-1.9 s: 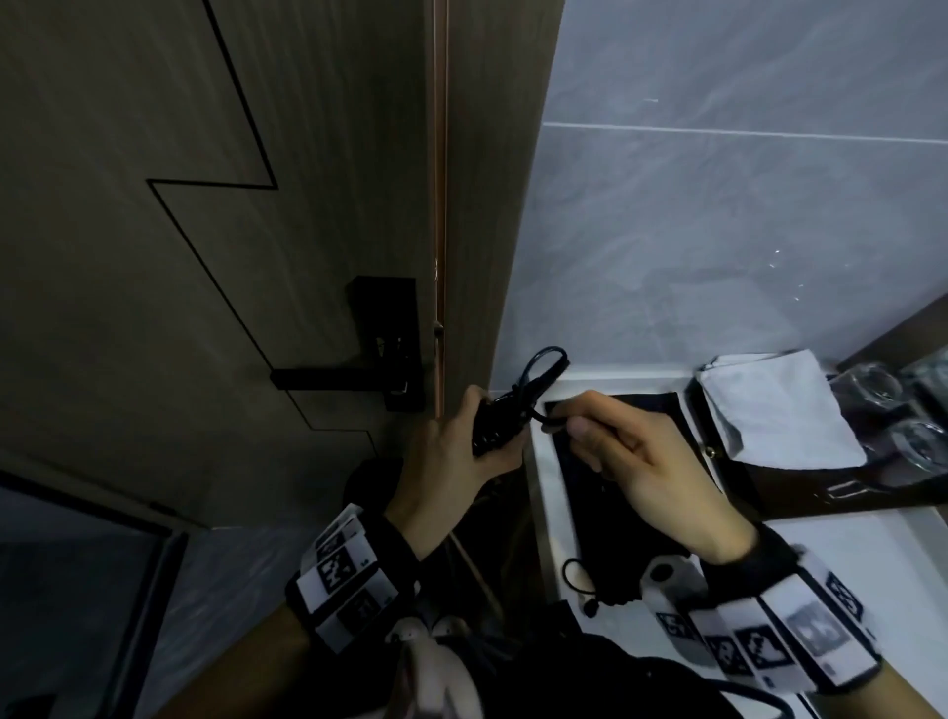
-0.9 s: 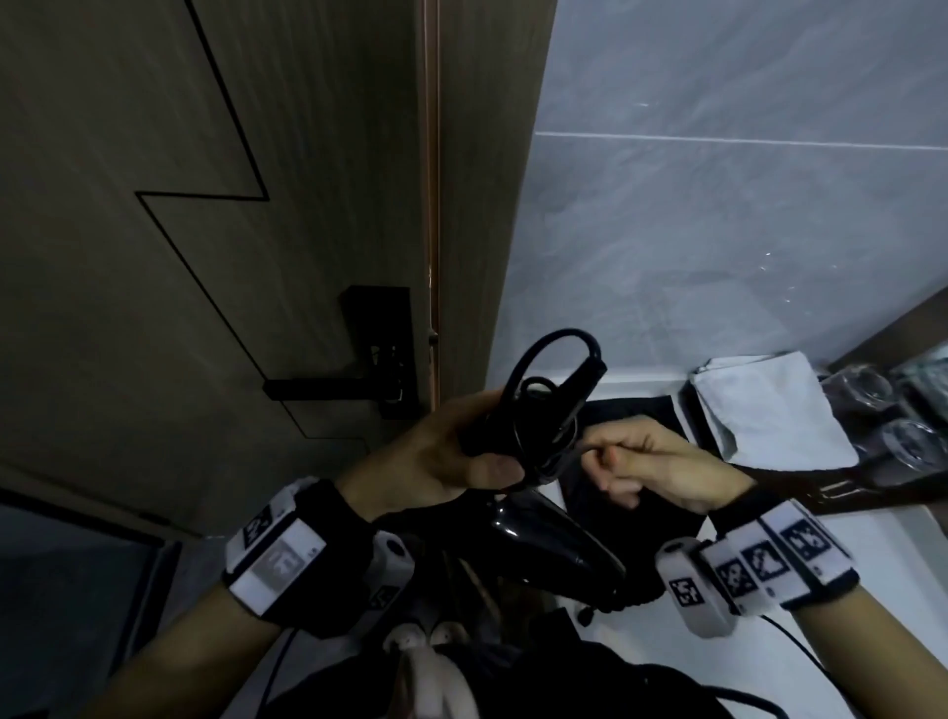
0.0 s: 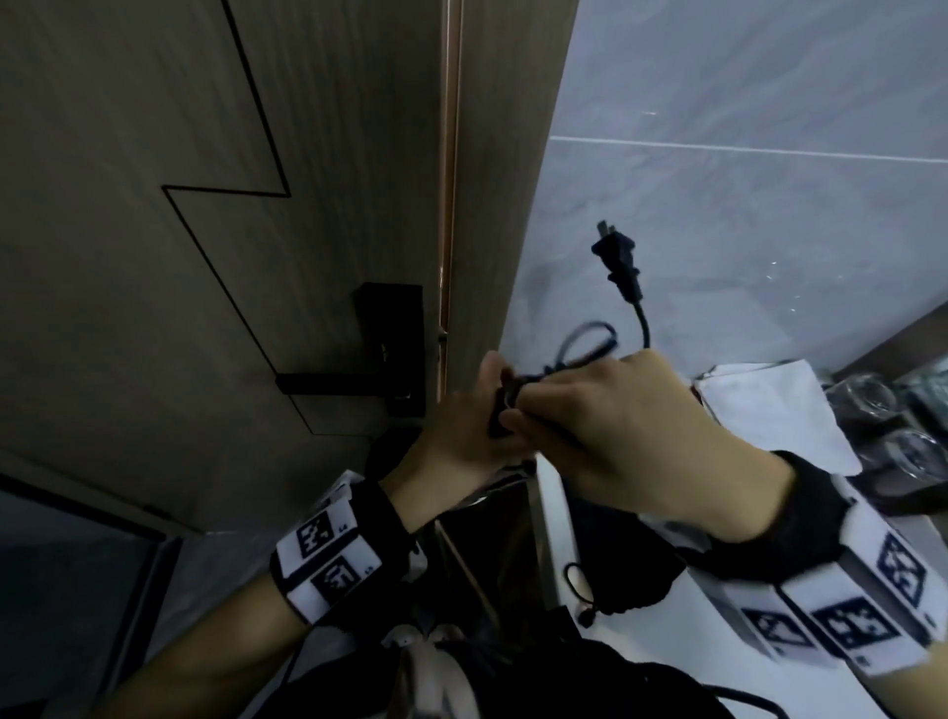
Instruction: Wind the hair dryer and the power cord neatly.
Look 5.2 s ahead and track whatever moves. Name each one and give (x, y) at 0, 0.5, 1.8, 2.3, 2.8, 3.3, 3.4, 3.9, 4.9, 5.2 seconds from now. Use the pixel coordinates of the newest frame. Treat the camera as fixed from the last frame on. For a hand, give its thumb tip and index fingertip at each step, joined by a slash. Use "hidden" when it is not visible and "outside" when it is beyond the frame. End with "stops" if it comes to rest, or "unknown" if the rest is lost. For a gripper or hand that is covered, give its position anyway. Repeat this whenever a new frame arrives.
black hair dryer with cord: (501, 427) (523, 457) (520, 431) (587, 468) (649, 493) (638, 480) (637, 480) (641, 459) (627, 457) (640, 467)
left hand: (544, 430)/(523, 394) (551, 435)/(562, 375) (540, 444)/(552, 445) (602, 487)/(635, 441) (665, 495)/(678, 494) (650, 517)/(645, 446) (644, 507)/(642, 445) (647, 476)/(653, 406) (651, 419)/(637, 409) (658, 436)/(648, 427)
right hand: (519, 420)/(554, 439) (554, 429)/(592, 460) (510, 442)/(533, 435) (617, 372)/(626, 337) (743, 345)/(673, 374) (768, 393)/(720, 398) (759, 398)/(713, 409) (723, 389)/(689, 395) (660, 418)/(662, 417) (667, 415)/(663, 378)

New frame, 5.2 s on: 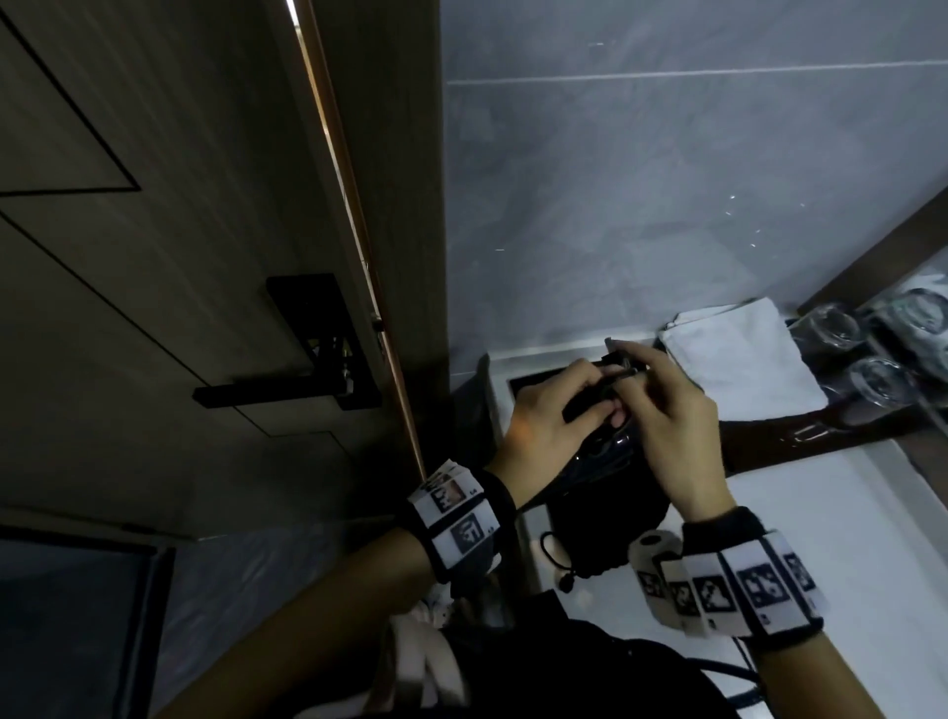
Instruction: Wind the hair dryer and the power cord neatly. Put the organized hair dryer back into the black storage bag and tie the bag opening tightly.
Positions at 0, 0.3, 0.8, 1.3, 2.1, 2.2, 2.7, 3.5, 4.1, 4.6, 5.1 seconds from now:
black hair dryer with cord: (595, 437) (599, 435) (600, 426) (591, 420) (620, 440) (620, 441) (619, 438) (567, 465) (474, 389) (493, 399) (578, 445)
left hand: (612, 402)/(601, 394) (609, 407)/(595, 399) (620, 427)/(598, 381) (614, 443)/(582, 370) (623, 460)/(606, 402) (621, 461)/(606, 399) (620, 463)/(605, 399) (540, 493)/(528, 463) (445, 399)/(455, 380) (463, 424)/(462, 352) (585, 424)/(562, 401)
right hand: (619, 379)/(612, 341) (621, 386)/(624, 360) (620, 393)/(641, 372) (574, 393)/(595, 339) (678, 322)/(651, 367) (669, 326)/(648, 371) (605, 326)/(603, 366) (607, 446)/(603, 400) (547, 474)/(558, 352) (567, 467)/(556, 443) (633, 452)/(606, 453)

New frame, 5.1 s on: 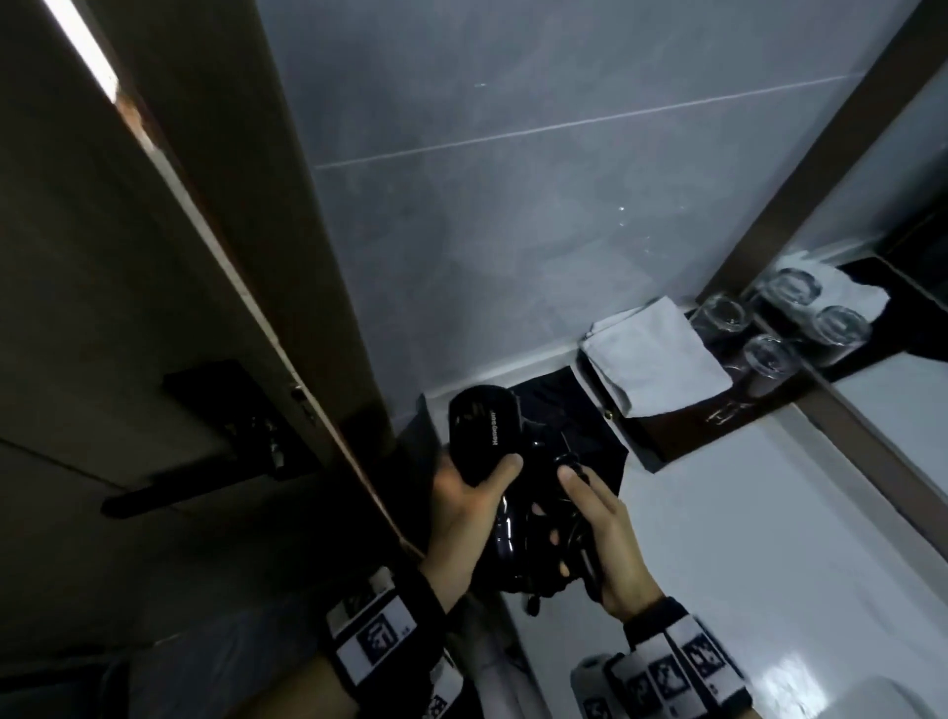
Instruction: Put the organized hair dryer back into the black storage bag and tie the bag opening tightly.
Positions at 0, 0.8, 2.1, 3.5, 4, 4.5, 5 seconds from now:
black hair dryer with cord: (511, 474) (635, 528) (619, 575) (581, 562) (577, 579) (580, 580) (562, 498)
black drawstring storage bag: (560, 430) (529, 456) (534, 445) (493, 474) (490, 467) (553, 481) (542, 471)
left hand: (514, 454)/(491, 435) (559, 566)/(537, 514) (523, 459)/(522, 459) (553, 553)/(552, 502) (591, 549)/(593, 531) (541, 560)/(519, 496) (493, 483)/(487, 485)
right hand: (561, 472)/(540, 476) (678, 524)/(646, 538) (673, 565)/(650, 558) (562, 544)/(577, 532) (546, 568)/(592, 520) (589, 526)/(574, 525) (624, 466)/(591, 496)

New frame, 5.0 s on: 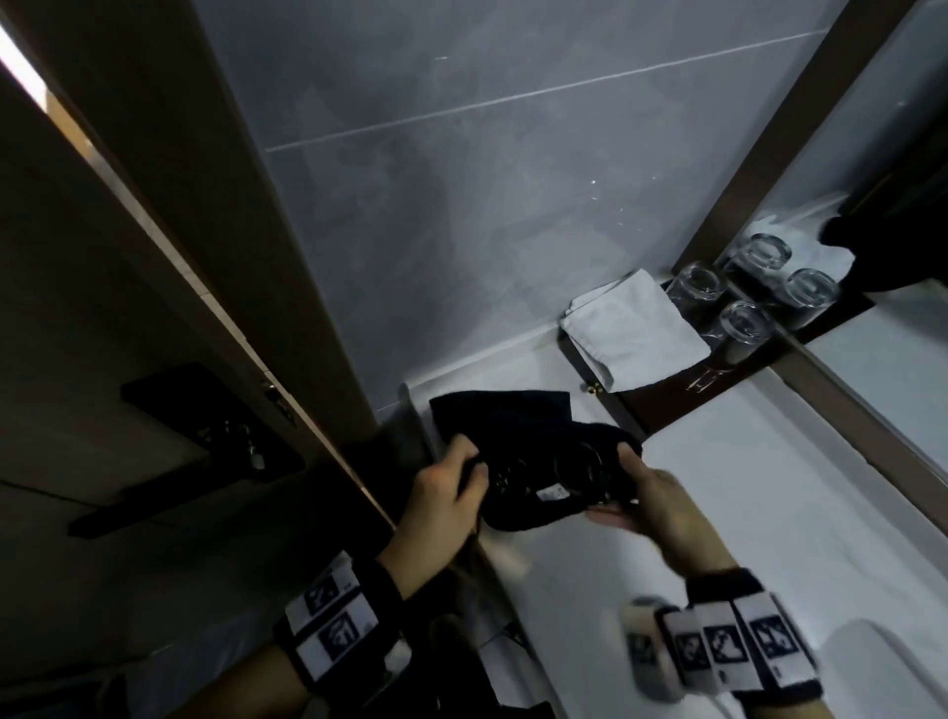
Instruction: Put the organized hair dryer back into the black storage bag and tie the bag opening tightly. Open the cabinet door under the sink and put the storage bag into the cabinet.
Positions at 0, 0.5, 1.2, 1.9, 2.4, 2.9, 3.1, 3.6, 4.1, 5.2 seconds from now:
black drawstring storage bag: (530, 452) (513, 402) (555, 440) (529, 431) (515, 446) (526, 457) (526, 457) (521, 455) (513, 453) (516, 447)
left hand: (482, 468)/(476, 470) (463, 340)/(461, 358) (485, 379)/(469, 400) (469, 386)/(462, 402) (475, 499)/(485, 483) (426, 552)/(420, 563) (443, 552)/(438, 547) (370, 547)/(364, 540) (395, 455)/(392, 480) (411, 510)/(425, 501)
right hand: (611, 440)/(579, 473) (677, 321)/(661, 372) (635, 445)/(620, 428) (556, 417)/(603, 389) (547, 509)/(577, 482) (606, 551)/(612, 551) (600, 545)/(603, 552) (627, 537)/(636, 550) (623, 468)/(609, 499) (610, 543)/(612, 502)

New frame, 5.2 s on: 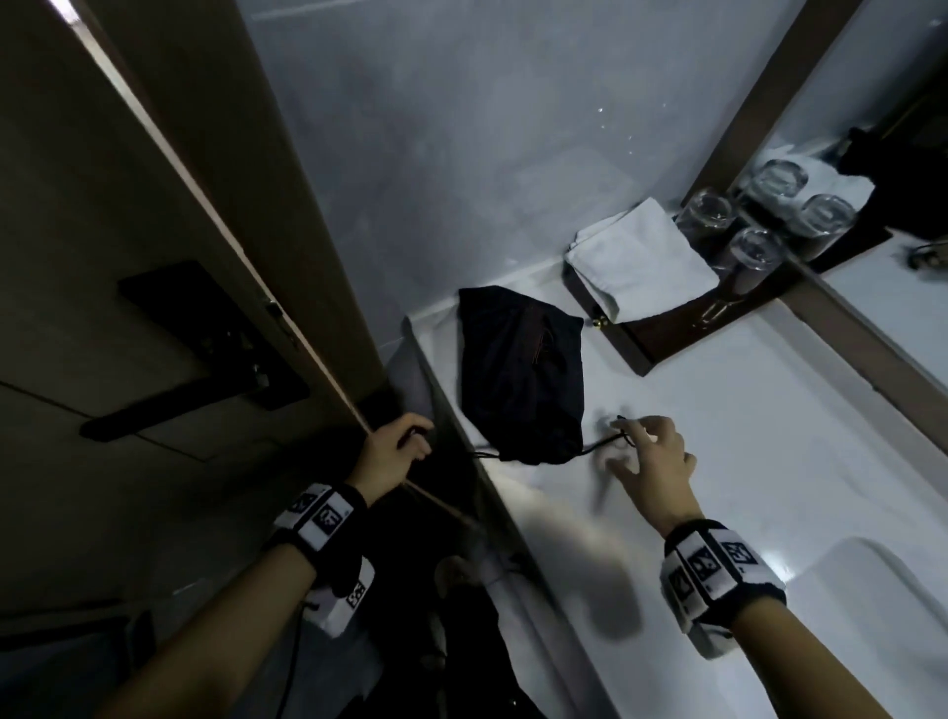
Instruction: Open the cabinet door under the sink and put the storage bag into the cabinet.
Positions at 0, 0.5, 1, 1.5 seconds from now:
dark wooden cabinet door: (481, 511) (481, 511) (467, 487) (467, 513)
left hand: (416, 435)/(430, 428) (404, 511)/(409, 500) (531, 575)/(513, 535) (510, 575)/(495, 569)
right hand: (613, 464)/(616, 427) (526, 570)/(517, 498) (547, 561)/(519, 498) (521, 555)/(531, 500)

